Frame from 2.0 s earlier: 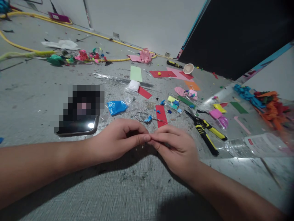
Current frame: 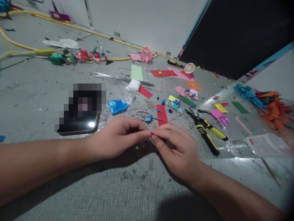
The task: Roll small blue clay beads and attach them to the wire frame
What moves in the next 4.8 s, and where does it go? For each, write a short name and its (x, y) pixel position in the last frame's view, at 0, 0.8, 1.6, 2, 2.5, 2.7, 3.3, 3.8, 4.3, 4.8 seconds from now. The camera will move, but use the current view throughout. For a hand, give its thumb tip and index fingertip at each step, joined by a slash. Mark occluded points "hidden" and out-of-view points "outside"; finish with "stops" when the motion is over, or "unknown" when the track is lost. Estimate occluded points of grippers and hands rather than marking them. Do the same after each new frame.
left hand: (152, 134)/(146, 144) (152, 135)/(145, 145) (151, 136)/(151, 140) (151, 133)/(151, 137) (151, 138)/(149, 145) (152, 138)/(146, 144) (150, 135)/(153, 135) (150, 136)/(151, 137) (150, 135)/(149, 136) (150, 136)/(147, 140)
right hand: (154, 138)/(147, 137) (157, 137)/(155, 141) (151, 138)/(153, 142) (153, 135)/(150, 137) (152, 140)/(149, 143) (150, 140)/(150, 143) (151, 138)/(149, 138) (152, 136)/(151, 140) (155, 134)/(153, 136) (151, 138)/(148, 140)

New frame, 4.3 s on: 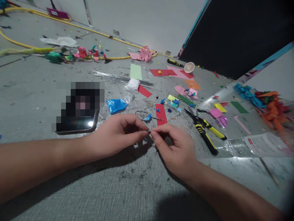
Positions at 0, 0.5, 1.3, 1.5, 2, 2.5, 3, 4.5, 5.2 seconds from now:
small light-blue clay bead: (149, 131) hidden hidden hidden hidden hidden hidden (147, 132) (146, 140)
left hand: (148, 135)/(148, 136) (148, 136)/(145, 139) (149, 135)/(146, 138) (149, 136)/(146, 140) (149, 138)/(155, 132) (148, 141)/(154, 139) (149, 136)/(151, 139) (148, 129)/(146, 130) (142, 124)/(146, 126)
right hand: (154, 133)/(151, 136) (149, 138)/(146, 140) (154, 133)/(153, 139) (153, 133)/(152, 138) (154, 133)/(153, 137) (152, 135)/(152, 137) (158, 130)/(155, 129) (148, 137)/(148, 141) (153, 137)/(151, 141)

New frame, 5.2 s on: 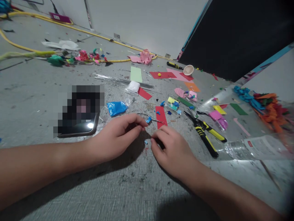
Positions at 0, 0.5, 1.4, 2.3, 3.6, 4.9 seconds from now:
small light-blue clay bead: (147, 143) (146, 150) hidden (150, 141) hidden hidden
left hand: (143, 127)/(146, 129) (141, 139)/(144, 140) (144, 144)/(144, 147) (152, 142)/(149, 143) (137, 136)/(142, 141) (155, 136)/(153, 134)
right hand: (153, 139)/(152, 144) (155, 139)/(151, 142) (155, 137)/(152, 140) (155, 137)/(154, 143) (155, 140)/(158, 149) (152, 141)/(146, 139)

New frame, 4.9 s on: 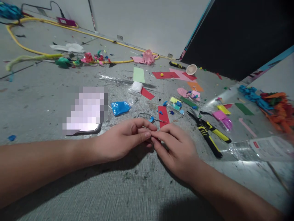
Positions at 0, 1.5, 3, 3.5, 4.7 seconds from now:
left hand: (158, 135)/(156, 133) (148, 143)/(146, 147) (157, 155)/(147, 161) (153, 143)/(148, 149) (149, 148)/(142, 155)
right hand: (154, 140)/(149, 138) (161, 134)/(155, 135) (150, 154)/(145, 152) (154, 149)/(144, 145) (144, 149)/(149, 148)

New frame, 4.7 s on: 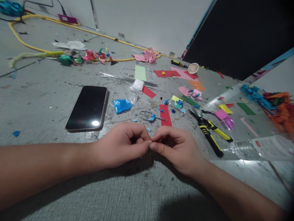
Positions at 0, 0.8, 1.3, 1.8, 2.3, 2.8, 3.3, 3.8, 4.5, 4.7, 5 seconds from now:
small light-blue clay bead: (149, 130) (149, 130) (150, 131) (153, 132) (156, 134) (157, 137) stops
left hand: (151, 145)/(144, 151) (146, 132)/(144, 135) (147, 130)/(148, 133) (151, 131)/(153, 134) (162, 139)/(156, 139) (162, 143)/(161, 140) (162, 146)/(161, 142) (162, 148)/(160, 144) (163, 145)/(160, 143) stops
right hand: (146, 146)/(151, 145) (159, 129)/(161, 135) (157, 130)/(156, 131) (166, 125)/(161, 135) (160, 141)/(160, 154) (158, 144)/(163, 158) (158, 145)/(162, 159) (157, 144)/(160, 158) (157, 145)/(160, 158) (158, 145)/(157, 157) (156, 144)/(152, 155)

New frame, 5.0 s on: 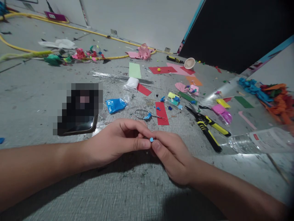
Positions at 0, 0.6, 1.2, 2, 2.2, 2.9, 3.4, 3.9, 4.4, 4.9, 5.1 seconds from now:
left hand: (157, 146)/(154, 143) (156, 146)/(158, 145) (145, 141)/(147, 144) (128, 119)/(128, 124) (136, 118)/(139, 123) (151, 135)/(148, 137) (151, 139)/(147, 139) (137, 127)/(142, 129) (143, 129)/(144, 132) (154, 141)/(146, 146) (154, 142)/(146, 146)
right hand: (150, 145)/(147, 155) (149, 147)/(152, 160) (162, 126)/(157, 140) (157, 128)/(159, 142) (156, 130)/(158, 142) (151, 138)/(149, 141) (158, 137)/(161, 147) (153, 131)/(153, 130) (153, 132)/(150, 132) (151, 141)/(144, 141) (148, 143)/(143, 142)

